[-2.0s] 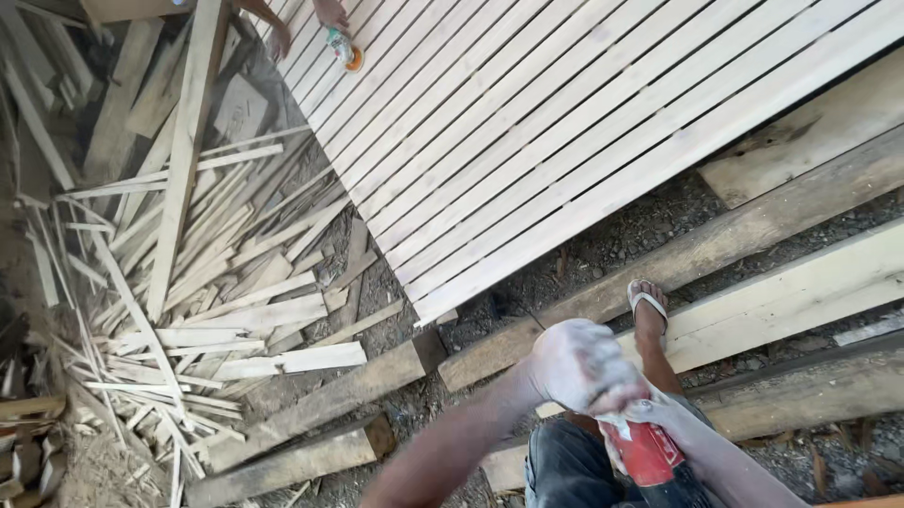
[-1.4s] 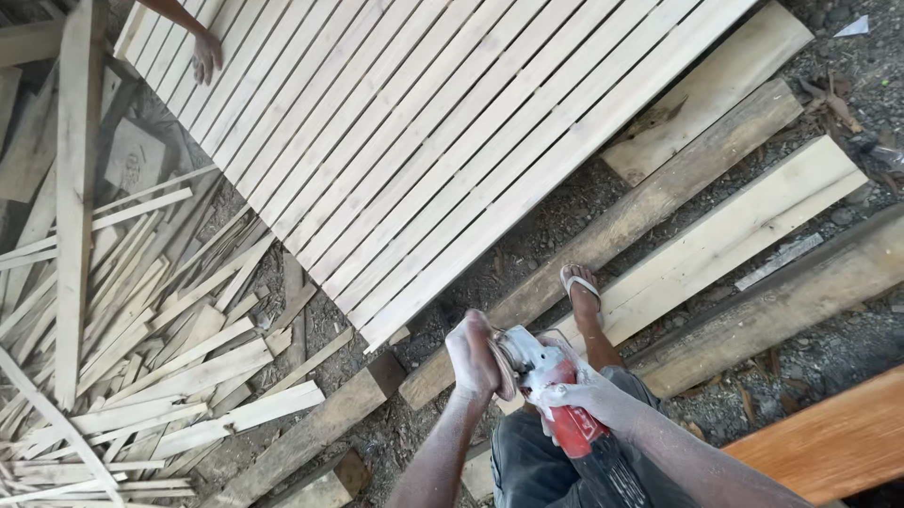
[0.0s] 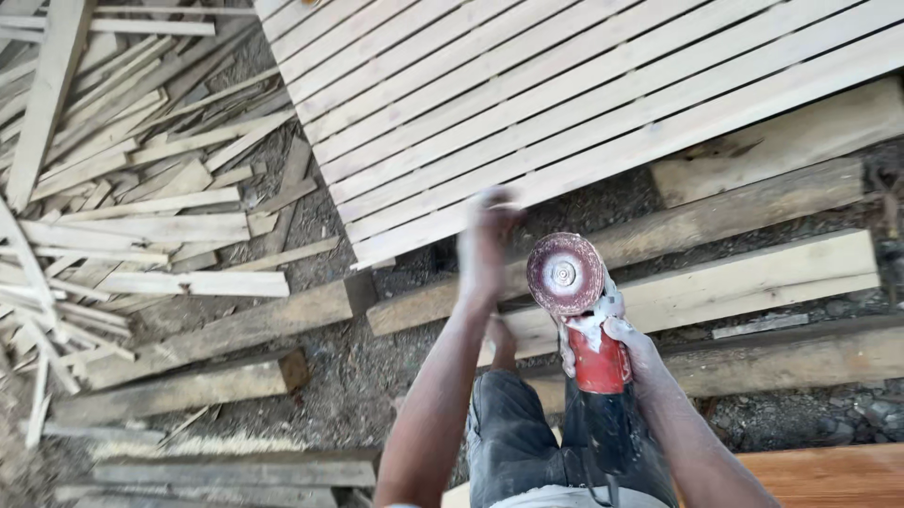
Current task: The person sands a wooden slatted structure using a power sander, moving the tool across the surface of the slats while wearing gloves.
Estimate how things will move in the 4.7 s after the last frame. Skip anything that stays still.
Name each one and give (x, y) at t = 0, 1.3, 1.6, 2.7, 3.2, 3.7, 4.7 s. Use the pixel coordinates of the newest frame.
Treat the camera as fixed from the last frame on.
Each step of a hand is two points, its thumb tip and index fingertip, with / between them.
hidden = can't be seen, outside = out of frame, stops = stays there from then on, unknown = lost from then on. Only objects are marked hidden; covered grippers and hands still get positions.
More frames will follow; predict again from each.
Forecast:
red angle grinder with sanding disc: (597, 363) (795, 188) (712, 188) (488, 186) (443, 182) (433, 168) (467, 150)
left hand: (519, 230)/(535, 221) (727, 292)/(705, 242) (731, 258)/(703, 220) (512, 252)/(506, 225) (469, 204)/(462, 210) (462, 186)/(451, 194) (487, 174)/(477, 181)
right hand: (612, 324)/(572, 319) (787, 160)/(788, 157) (711, 115)/(714, 116) (473, 185)/(479, 174) (433, 194)/(442, 179) (419, 177)/(437, 164) (451, 157)/(470, 147)

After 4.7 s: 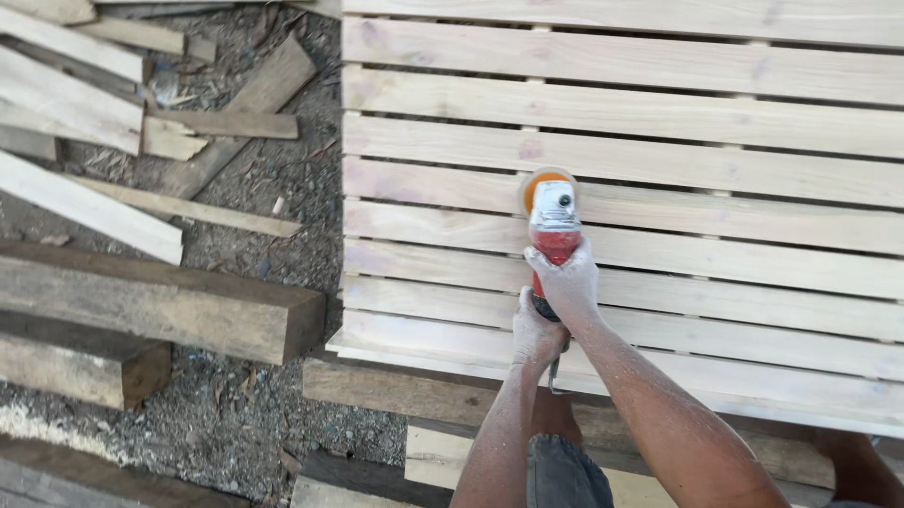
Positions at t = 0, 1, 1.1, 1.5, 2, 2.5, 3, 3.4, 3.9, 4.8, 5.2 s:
red angle grinder with sanding disc: (554, 247) (418, 190) (433, 195) (524, 205) (581, 217) (529, 210) (536, 216) (390, 179) (393, 189) (397, 216) (422, 230)
left hand: (581, 312)/(549, 299) (463, 244)/(440, 245) (478, 247)/(454, 247) (562, 265)/(529, 258) (609, 291)/(567, 271) (561, 280)/(529, 269) (573, 279)/(537, 269) (446, 227)/(426, 231) (449, 238)/(430, 244) (453, 263)/(430, 264) (472, 281)/(448, 278)
right hand: (527, 252)/(557, 241) (395, 206)/(429, 190) (411, 207)/(445, 191) (500, 214)/(533, 197) (555, 221)/(583, 207) (504, 218)/(536, 203) (512, 221)/(538, 205) (375, 194)/(399, 175) (378, 208)/(401, 188) (380, 234)/(408, 211) (401, 247)/(430, 220)

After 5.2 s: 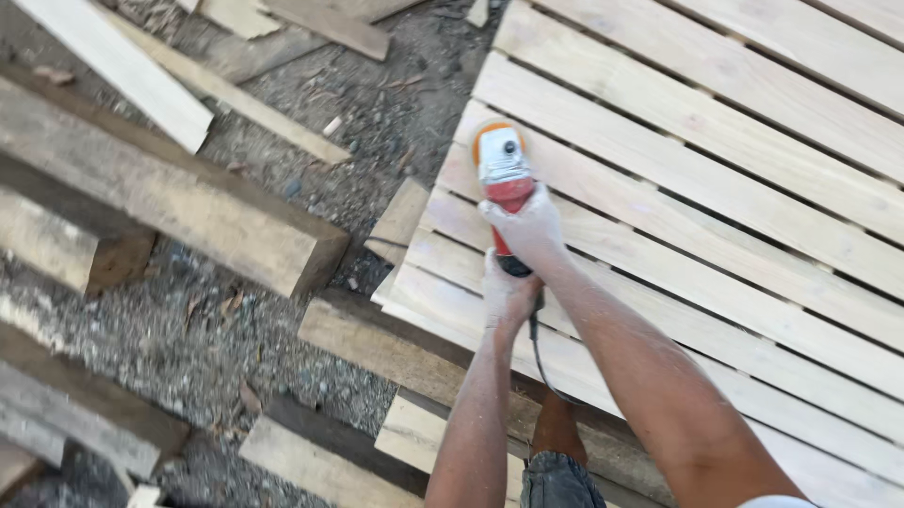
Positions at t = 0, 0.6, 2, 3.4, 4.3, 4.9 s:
red angle grinder with sanding disc: (510, 196) (674, 295) (740, 249) (739, 251) (769, 241) (794, 270)
left hand: (553, 267)/(518, 255) (688, 366)/(643, 337) (745, 317)/(713, 288) (744, 320)/(712, 287) (760, 310)/(733, 283) (781, 336)/(755, 309)
right hand: (484, 208)/(518, 187) (656, 288)/(668, 276) (732, 247)/(737, 246) (735, 252)/(741, 248) (770, 244)/(771, 239) (788, 265)/(790, 262)

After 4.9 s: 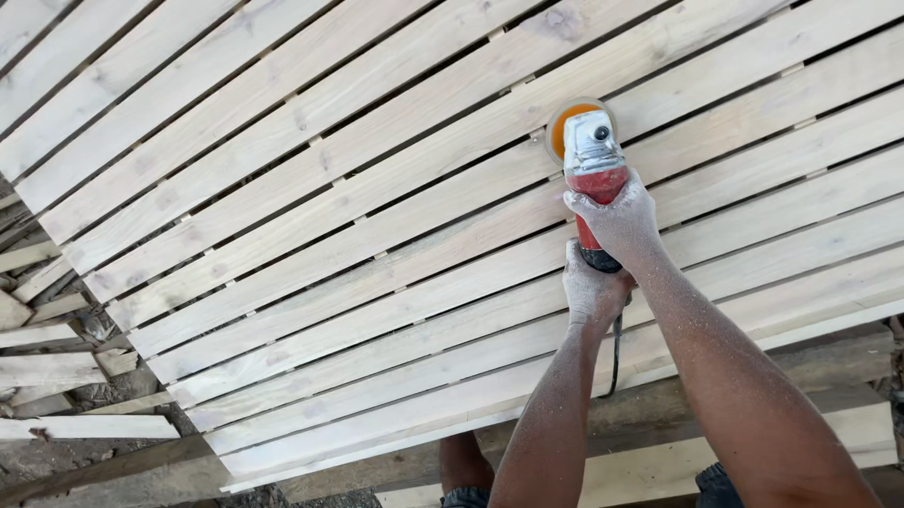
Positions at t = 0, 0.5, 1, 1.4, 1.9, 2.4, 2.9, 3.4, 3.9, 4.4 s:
red angle grinder with sanding disc: (596, 186) (405, 249) (570, 227) (661, 211) (566, 205) (522, 202) (620, 205) (600, 236) (452, 305) (559, 283)
left hand: (641, 262)/(600, 250) (466, 289)/(447, 277) (615, 298)/(576, 276) (703, 294)/(651, 270) (616, 268)/(578, 257) (578, 258)/(545, 243) (678, 263)/(627, 247) (649, 303)/(603, 286) (506, 343)/(482, 328) (606, 338)/(574, 324)
right hand: (566, 198)/(598, 175) (388, 266)/(420, 234) (543, 240)/(571, 216) (635, 222)/(663, 199) (542, 221)/(568, 200) (499, 220)/(532, 195) (595, 218)/(623, 195) (573, 247)/(600, 226) (433, 320)/(460, 297) (536, 293)/(563, 272)

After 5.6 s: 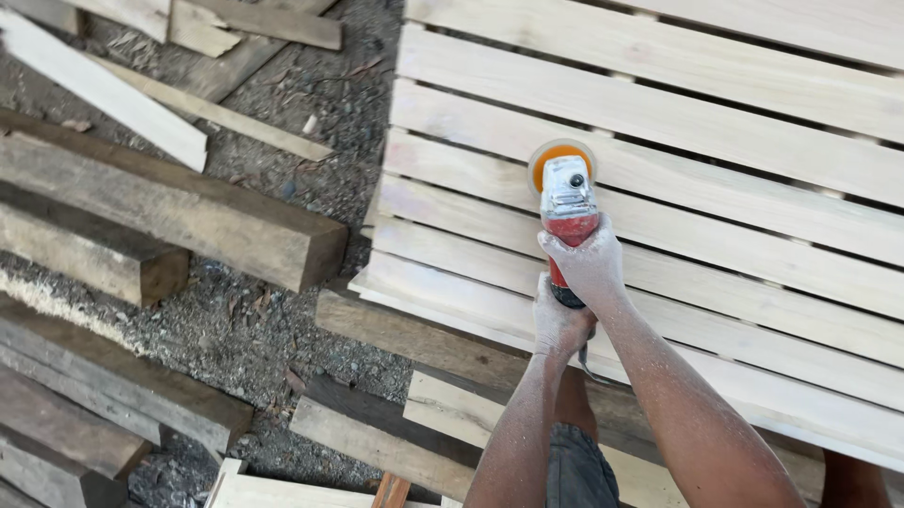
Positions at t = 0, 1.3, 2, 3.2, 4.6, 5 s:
red angle grinder with sanding disc: (569, 229) (467, 217) (564, 241) (608, 298) (633, 258) (650, 258)
left hand: (609, 298)/(572, 280) (520, 269)/(491, 258) (607, 306)/(571, 295) (635, 362)/(601, 333) (653, 322)/(622, 294) (665, 324)/(631, 294)
right hand: (542, 237)/(573, 222) (440, 232)/(471, 211) (536, 254)/(567, 236) (588, 302)/(615, 287) (622, 271)/(648, 258) (643, 272)/(668, 260)

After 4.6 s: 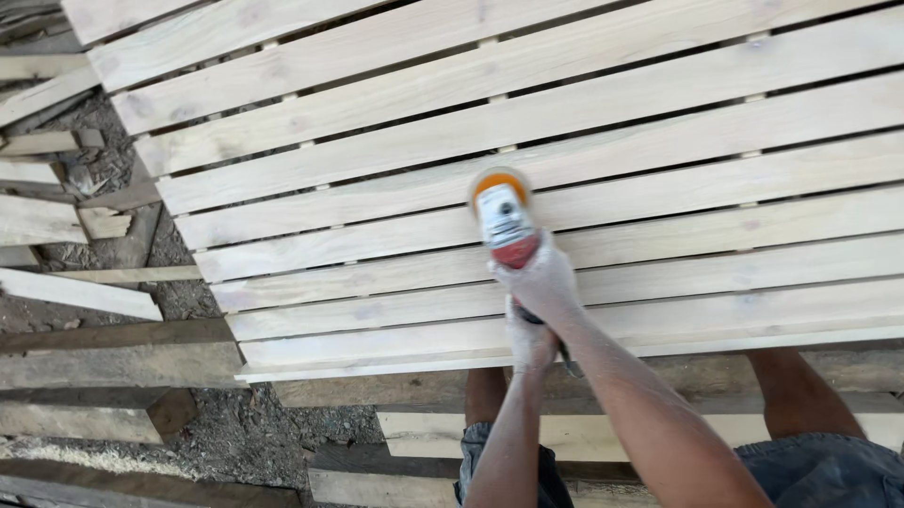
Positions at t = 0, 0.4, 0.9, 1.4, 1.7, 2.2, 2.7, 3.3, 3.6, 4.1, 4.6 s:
red angle grinder with sanding disc: (514, 250) (523, 245) (766, 194) (902, 130) (835, 150) outside (849, 141) (752, 161) (858, 144) outside (726, 111)
left hand: (563, 301)/(533, 284) (572, 299)/(539, 281) (809, 276)/(754, 251) outside/(856, 212) (886, 224)/(829, 202) outside/(892, 203) outside/(837, 202) (814, 233)/(756, 212) outside/(860, 196) outside (781, 182)/(725, 174)
right hand: (494, 268)/(526, 244) (505, 263)/(538, 240) (746, 210)/(771, 188) (888, 137)/outside (835, 163)/(852, 141) (900, 146)/outside (828, 154)/(854, 127) (734, 185)/(763, 155) (843, 167)/(869, 141) outside (708, 129)/(733, 102)

